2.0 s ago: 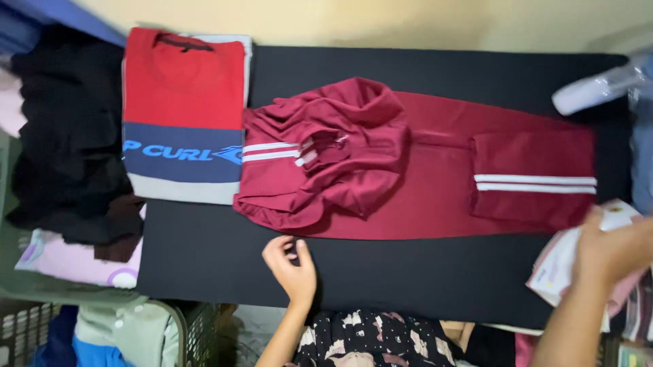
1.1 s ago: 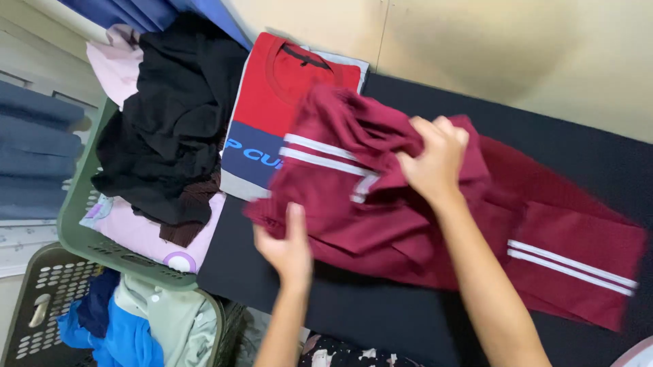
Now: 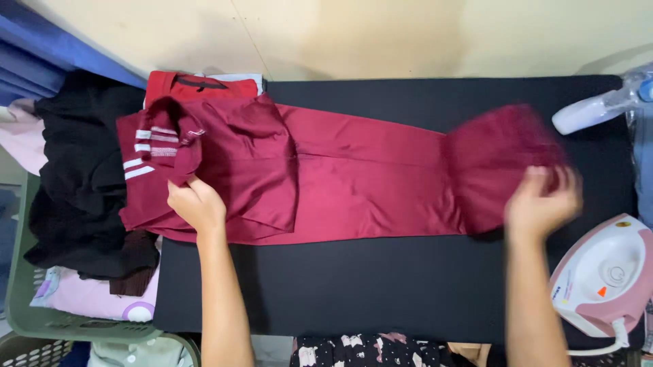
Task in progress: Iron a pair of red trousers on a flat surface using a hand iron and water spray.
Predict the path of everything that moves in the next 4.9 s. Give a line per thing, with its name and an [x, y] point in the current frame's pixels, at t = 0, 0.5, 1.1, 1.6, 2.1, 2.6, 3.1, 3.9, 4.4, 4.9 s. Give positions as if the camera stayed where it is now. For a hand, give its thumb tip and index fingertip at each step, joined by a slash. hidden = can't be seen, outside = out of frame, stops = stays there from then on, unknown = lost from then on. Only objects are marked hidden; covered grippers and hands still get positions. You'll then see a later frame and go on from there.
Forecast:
red trousers with white stripes: [337, 175] [350, 174] [335, 170] [344, 173] [338, 177] [335, 182] [360, 180] [351, 173] stops
left hand: [190, 173]/[179, 159] [411, 235]/[402, 196] [277, 179]/[268, 159] [325, 225]/[302, 180] [299, 231]/[317, 202] [284, 233]/[292, 205] [260, 241]/[264, 226] [412, 174]/[409, 144] [408, 239]/[407, 193] [441, 222]/[446, 192]
right hand: [533, 176]/[548, 171] [527, 183]/[475, 179] [555, 185]/[568, 187] [580, 183]/[597, 188] [580, 189]/[596, 188] [562, 188]/[591, 201] [586, 181]/[610, 187] [443, 181]/[450, 152] [514, 209]/[545, 177] [521, 188]/[564, 171]

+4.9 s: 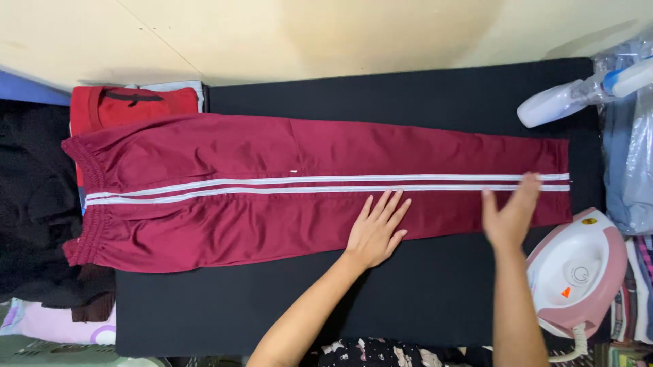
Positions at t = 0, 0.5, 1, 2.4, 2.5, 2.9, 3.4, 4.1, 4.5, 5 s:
red trousers with white stripes: [311, 187] [311, 187] [311, 187] [311, 187] [311, 187] [311, 187] [307, 190] [295, 202] stops
pink and white iron: [573, 273] [573, 273] [573, 273] [573, 273] [573, 273] [573, 273] [573, 273] [573, 273] [588, 266] [447, 216]
small spray bottle with blue nozzle: [633, 79] [563, 91] [204, 319] outside outside [622, 63] stops
left hand: [405, 235]/[408, 202] [350, 265]/[330, 233] [327, 281]/[303, 255] [340, 254]/[320, 223] [338, 255]/[319, 224] [328, 252]/[306, 228] [206, 245]/[223, 248] [248, 252]/[215, 261] [348, 236]/[327, 210] [346, 236]/[325, 211]
right hand: [486, 188]/[527, 169] [537, 95]/[561, 67] [272, 280]/[264, 260] [610, 87]/outside [599, 82]/outside [450, 226]/[483, 218] [494, 209]/[494, 220] [553, 258]/[589, 255] [608, 266]/[635, 268] [461, 199]/[467, 187]

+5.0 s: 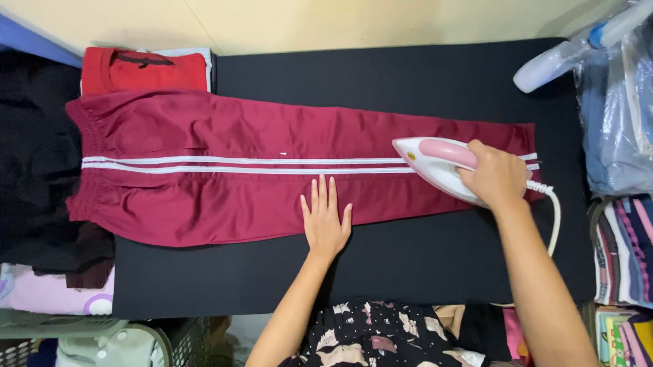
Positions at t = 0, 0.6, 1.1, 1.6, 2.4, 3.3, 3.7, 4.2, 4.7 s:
pink and white iron: [454, 168] [443, 204] [397, 184] [366, 205] [335, 221] [347, 118] [338, 148] [336, 106] [397, 147]
left hand: [350, 205]/[330, 180] [347, 206]/[327, 181] [335, 223]/[303, 198] [308, 237]/[287, 212] [268, 180]/[281, 164] [343, 210]/[320, 182] [344, 208]/[311, 184] stops
right hand: [461, 168]/[468, 156] [448, 213]/[451, 204] [405, 188]/[410, 180] [384, 209]/[389, 196] [346, 231]/[349, 223] [368, 113]/[372, 106] [363, 151]/[365, 144] [356, 105]/[361, 97] [420, 151]/[425, 142]

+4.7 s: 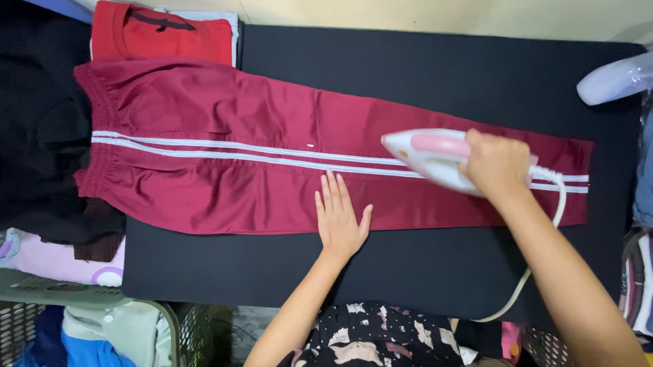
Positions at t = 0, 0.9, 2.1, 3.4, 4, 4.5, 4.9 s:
pink and white iron: [454, 159] [452, 187] [545, 183] [508, 139] [482, 233] [406, 216] [508, 243]
left hand: [369, 206]/[336, 177] [397, 159]/[388, 127] [399, 165]/[390, 133] [389, 163]/[387, 134] [371, 192]/[365, 163] [327, 228]/[304, 204] [328, 227]/[309, 203]
right hand: [463, 156]/[471, 147] [450, 190]/[467, 172] [547, 175]/[564, 172] [514, 134]/[505, 119] [489, 242]/[477, 223] [408, 224]/[399, 210] [505, 247]/[518, 230]

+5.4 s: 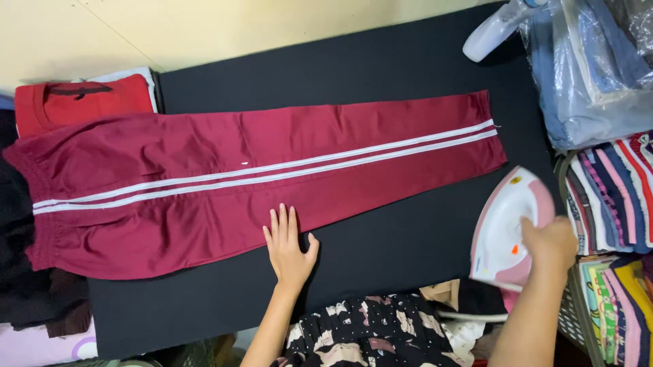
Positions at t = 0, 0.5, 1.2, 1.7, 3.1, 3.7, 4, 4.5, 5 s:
red trousers with white stripes: [263, 175] [266, 177] [205, 186] [369, 155] [359, 153] stops
pink and white iron: [512, 229] [517, 211] [517, 211] [517, 211] [358, 211] [369, 217] [302, 232] [348, 213] [335, 219]
left hand: [310, 236]/[290, 208] [313, 231]/[290, 206] [314, 232]/[297, 222] [316, 235]/[294, 212] [228, 195]/[222, 202] [226, 197]/[222, 205] stops
right hand: [521, 220]/[558, 224] [452, 163]/[485, 168] [345, 145]/[362, 140] [521, 116]/[539, 108] [358, 221]/[337, 196] [370, 233]/[344, 208] [302, 246]/[279, 224] [347, 223]/[326, 197] [348, 220]/[319, 192]

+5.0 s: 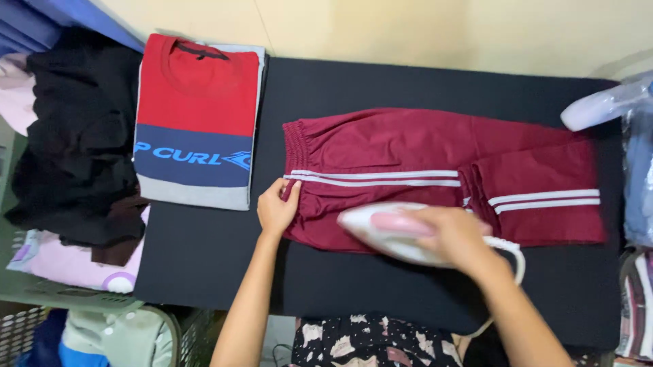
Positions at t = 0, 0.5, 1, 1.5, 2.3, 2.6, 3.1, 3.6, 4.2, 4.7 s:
pink and white iron: [408, 233] [442, 130] [397, 121] [444, 119] [409, 121] [390, 121] [382, 129] [380, 129] [410, 122] [457, 143]
left hand: [298, 181]/[290, 187] [310, 136]/[283, 135] [305, 137]/[293, 143] [303, 139]/[293, 144] [302, 137]/[293, 144] [301, 137]/[292, 144] [301, 137]/[291, 144] [301, 137]/[291, 145] [299, 137]/[290, 144] [300, 152]/[286, 158]
right hand: [417, 240]/[397, 204] [443, 129]/[427, 106] [392, 121]/[375, 100] [443, 119]/[425, 98] [405, 119]/[387, 102] [386, 123]/[369, 104] [379, 129]/[361, 111] [381, 127]/[363, 107] [409, 116]/[395, 98] [461, 141]/[446, 119]

